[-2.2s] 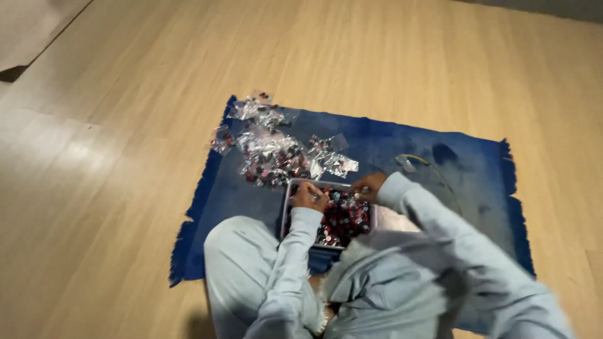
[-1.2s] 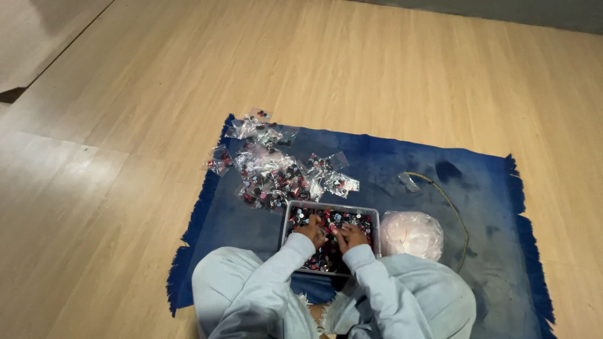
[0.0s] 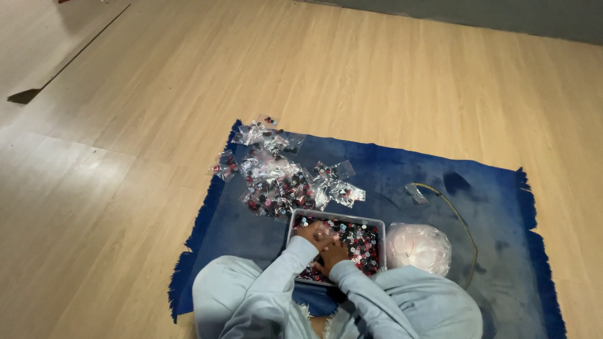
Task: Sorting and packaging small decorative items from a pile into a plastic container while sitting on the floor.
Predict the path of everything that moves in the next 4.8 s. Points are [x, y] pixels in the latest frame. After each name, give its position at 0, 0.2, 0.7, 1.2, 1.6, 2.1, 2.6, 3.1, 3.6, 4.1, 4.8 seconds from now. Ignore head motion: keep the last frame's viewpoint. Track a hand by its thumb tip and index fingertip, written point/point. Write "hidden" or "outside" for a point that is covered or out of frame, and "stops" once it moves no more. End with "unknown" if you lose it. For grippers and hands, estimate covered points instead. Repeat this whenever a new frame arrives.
small clear plastic bag: [321, 234] [321, 231] [320, 235] [326, 237] [323, 233] [316, 230] [316, 230] [320, 234] [323, 237] [311, 224] [318, 233]
left hand: [336, 240]/[323, 234] [334, 239]/[321, 231] [331, 244]/[314, 233] [328, 250]/[324, 233] [330, 238]/[319, 231] [326, 233]/[315, 221] [326, 232]/[312, 216] [327, 241]/[318, 231] [329, 248]/[320, 233] [327, 227]/[315, 217] [328, 237]/[317, 230]
right hand: [313, 264]/[317, 248] [317, 270]/[315, 250] [333, 254]/[331, 247] [334, 232]/[338, 227] [338, 228]/[338, 218] [312, 261]/[316, 257] [327, 250]/[338, 252] [342, 230]/[338, 224] [328, 235]/[328, 233] [312, 262]/[314, 245] [331, 238]/[331, 236]

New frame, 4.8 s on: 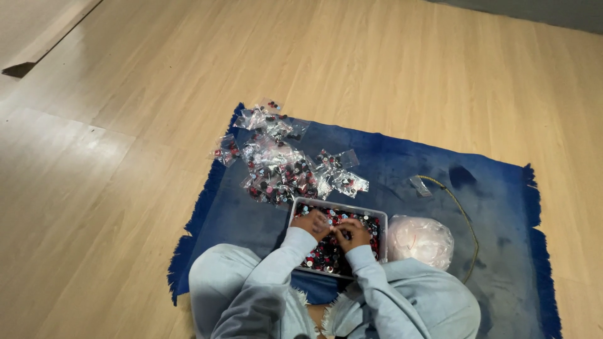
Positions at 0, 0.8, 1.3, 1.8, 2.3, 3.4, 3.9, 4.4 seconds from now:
left hand: [332, 229]/[321, 222] [332, 239]/[322, 226] [330, 232]/[319, 222] [330, 232]/[317, 223] [330, 234]/[319, 224] [325, 223]/[312, 210] [329, 227]/[314, 210] [330, 230]/[317, 223]
right hand: [334, 229]/[335, 227] [331, 225]/[331, 222] [332, 251]/[339, 244] [333, 234]/[336, 234] [338, 224]/[342, 225] [312, 262]/[311, 254] [335, 231]/[337, 229] [332, 225]/[335, 225]

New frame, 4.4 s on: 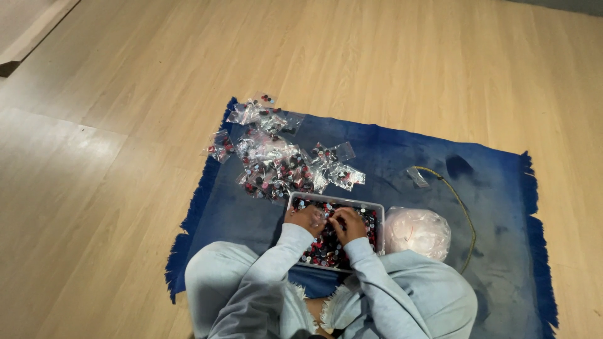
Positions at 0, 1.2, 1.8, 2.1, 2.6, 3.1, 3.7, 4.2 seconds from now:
right hand: [330, 218]/[333, 218] [331, 243]/[343, 233] [328, 226]/[330, 223] [336, 216]/[339, 216] [325, 220]/[327, 219] [319, 236]/[328, 220] [328, 240]/[330, 236] [329, 219]/[327, 212]

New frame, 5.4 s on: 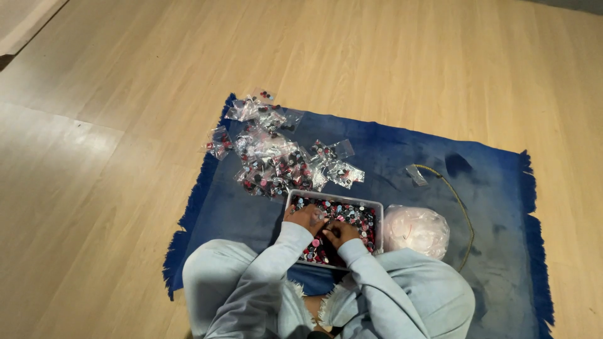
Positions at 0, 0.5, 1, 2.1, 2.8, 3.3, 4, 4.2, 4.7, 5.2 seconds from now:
right hand: [323, 232]/[327, 228] [329, 217]/[329, 215] [325, 218]/[325, 214] [333, 219]/[330, 219] [329, 218]/[324, 201] [337, 212]/[329, 193] [313, 259]/[314, 249] [332, 246]/[336, 239] [336, 227]/[338, 226] [324, 240]/[327, 234]

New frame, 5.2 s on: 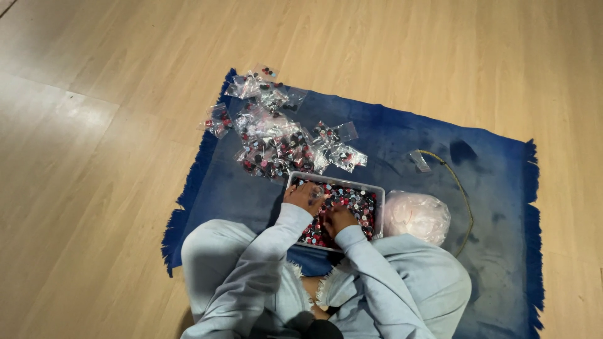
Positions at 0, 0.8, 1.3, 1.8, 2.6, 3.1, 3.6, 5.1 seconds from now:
left hand: [327, 198]/[315, 191] [327, 200]/[314, 195] [325, 211]/[319, 198] [329, 200]/[317, 187] [329, 202]/[318, 191] [324, 211]/[324, 195] [326, 193]/[312, 183] [328, 195]/[315, 188]
right hand: [323, 224]/[327, 219] [332, 212]/[336, 206] [323, 202]/[326, 201] [330, 222]/[341, 205] [332, 200]/[332, 197] [328, 204]/[328, 183] [299, 232]/[303, 218] [334, 208]/[334, 205]

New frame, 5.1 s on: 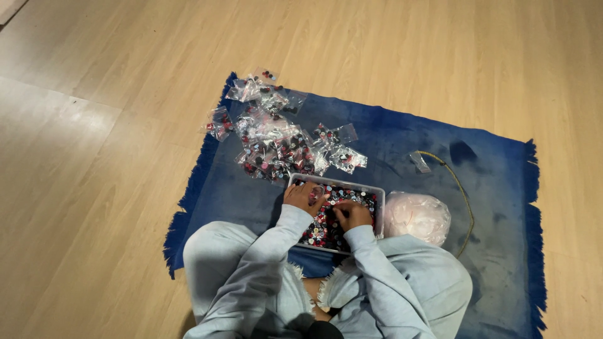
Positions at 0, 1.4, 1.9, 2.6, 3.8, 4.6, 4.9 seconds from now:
small clear plastic bag: [316, 195] [318, 200] [321, 201] [320, 197] [324, 204] [314, 192] [316, 193]
left hand: [328, 197]/[316, 190] [330, 203]/[318, 192] [328, 206]/[319, 195] [331, 201]/[319, 188] [328, 213]/[326, 194] [329, 193]/[313, 184] [329, 196]/[314, 184]
right hand: [334, 210]/[334, 206] [321, 212]/[323, 209] [339, 199]/[336, 191] [333, 208]/[345, 193] [332, 202]/[328, 188] [320, 230]/[334, 220] [326, 206]/[328, 206]

